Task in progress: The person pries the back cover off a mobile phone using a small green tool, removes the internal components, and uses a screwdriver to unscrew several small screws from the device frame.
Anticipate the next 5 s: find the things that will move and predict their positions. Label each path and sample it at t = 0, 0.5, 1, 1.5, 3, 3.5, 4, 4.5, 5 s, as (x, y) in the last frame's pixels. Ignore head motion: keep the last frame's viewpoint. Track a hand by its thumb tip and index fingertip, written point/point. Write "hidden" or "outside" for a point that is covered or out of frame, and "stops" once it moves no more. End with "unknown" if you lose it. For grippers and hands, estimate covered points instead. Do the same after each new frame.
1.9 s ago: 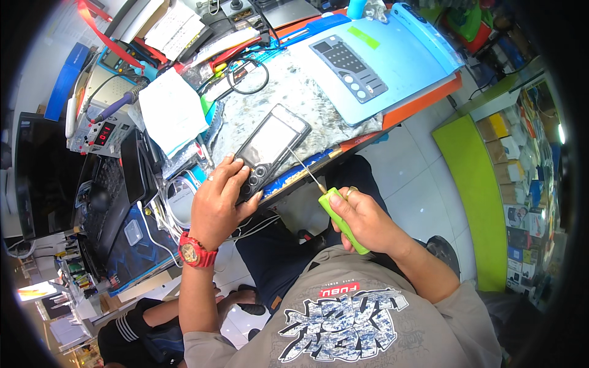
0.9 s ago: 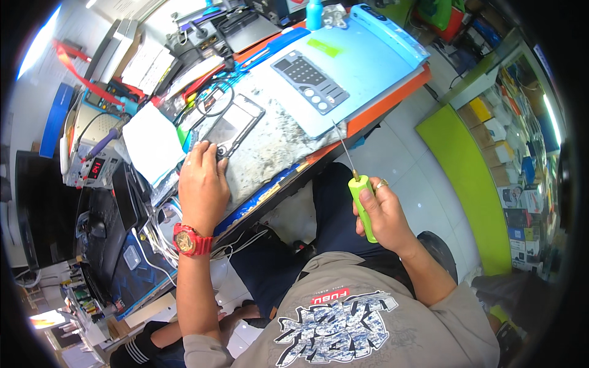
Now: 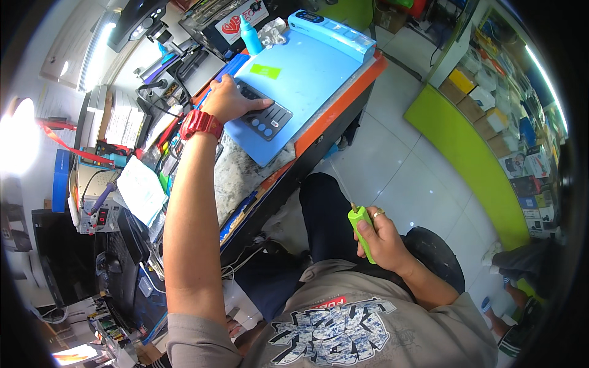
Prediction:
gray phone back cover: (259, 109) (244, 117) (222, 218) (221, 219) (216, 230) (210, 232) (206, 233) (205, 214) (205, 214)
green-handled tool with metal shaft: (361, 226) (362, 227) (292, 257) (291, 246) (296, 234) (295, 239) (297, 238) (294, 235) (292, 229)
left hand: (270, 106)/(224, 82) (224, 94)/(211, 102) (207, 240)/(205, 235) (208, 241)/(205, 235) (202, 252)/(199, 247) (190, 250)/(188, 245) (181, 238)/(180, 231) (177, 211)/(172, 202) (179, 212)/(175, 202)
right hand: (358, 222)/(353, 220) (358, 222)/(354, 220) (284, 265)/(289, 248) (281, 252)/(290, 239) (286, 236)/(297, 230) (285, 241)/(290, 234) (290, 247)/(296, 234) (288, 246)/(296, 227) (284, 239)/(294, 223)

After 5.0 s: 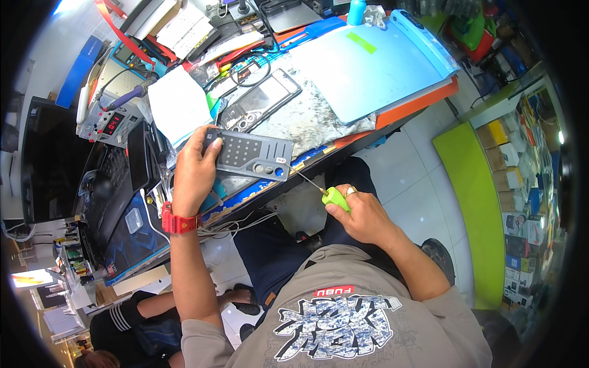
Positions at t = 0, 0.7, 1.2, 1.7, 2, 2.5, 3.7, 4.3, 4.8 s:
green-handled tool with metal shaft: (336, 200) (335, 198) (307, 196) (307, 196) (321, 216) (322, 218) (321, 219) (323, 215) (324, 212)
left hand: (218, 141)/(215, 129) (220, 143)/(218, 130) (229, 138)/(228, 115) (274, 188)/(263, 167) (279, 183)/(267, 166) (278, 180)/(267, 171) (279, 177)/(266, 173) (283, 173)/(264, 173) unknown
right hand: (327, 207)/(336, 195) (330, 203)/(335, 193) (303, 176)/(291, 182) (303, 173)/(294, 184) (314, 217)/(318, 212) (315, 218)/(318, 217) (315, 217)/(315, 216) (317, 211)/(317, 213) (318, 207)/(318, 211)

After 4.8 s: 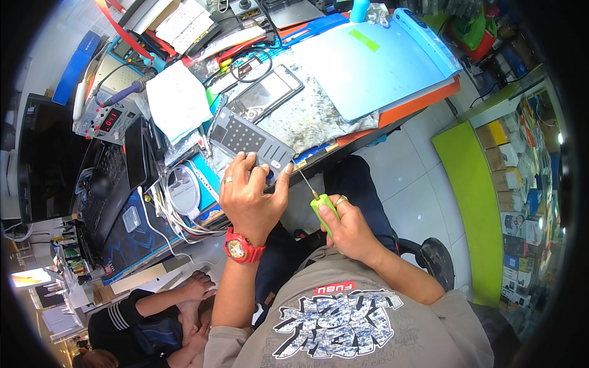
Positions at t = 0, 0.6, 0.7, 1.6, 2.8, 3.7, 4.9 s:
green-handled tool with metal shaft: (325, 211) (333, 214) (329, 219) (314, 228) (313, 222) (314, 225) (309, 216)
right hand: (319, 206)/(318, 209) (327, 217)/(330, 210) (323, 222)/(327, 213) (309, 226)/(311, 226) (308, 221)/(309, 222) (310, 224)/(310, 225) (304, 210)/(306, 219)

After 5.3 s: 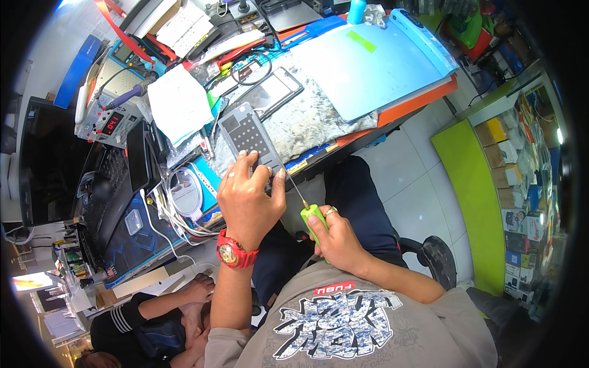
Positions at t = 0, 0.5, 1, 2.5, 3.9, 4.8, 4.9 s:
gray phone back cover: (249, 144) (250, 145) (249, 144) (249, 143) (259, 150) stops
green-handled tool with metal shaft: (314, 220) (312, 219) (308, 222) (306, 220) (334, 225) (305, 233) (305, 233)
left hand: (279, 175)/(267, 176) (276, 173)/(266, 176) (275, 170)/(265, 176) (273, 163)/(267, 165) (268, 185)/(264, 159) (261, 180)/(257, 174) (261, 179)/(258, 173)
right hand: (309, 215)/(310, 222) (308, 216)/(309, 219) (304, 204)/(301, 219) (302, 198)/(297, 216) (328, 217)/(324, 217) (298, 220)/(297, 233) (298, 219)/(297, 231)

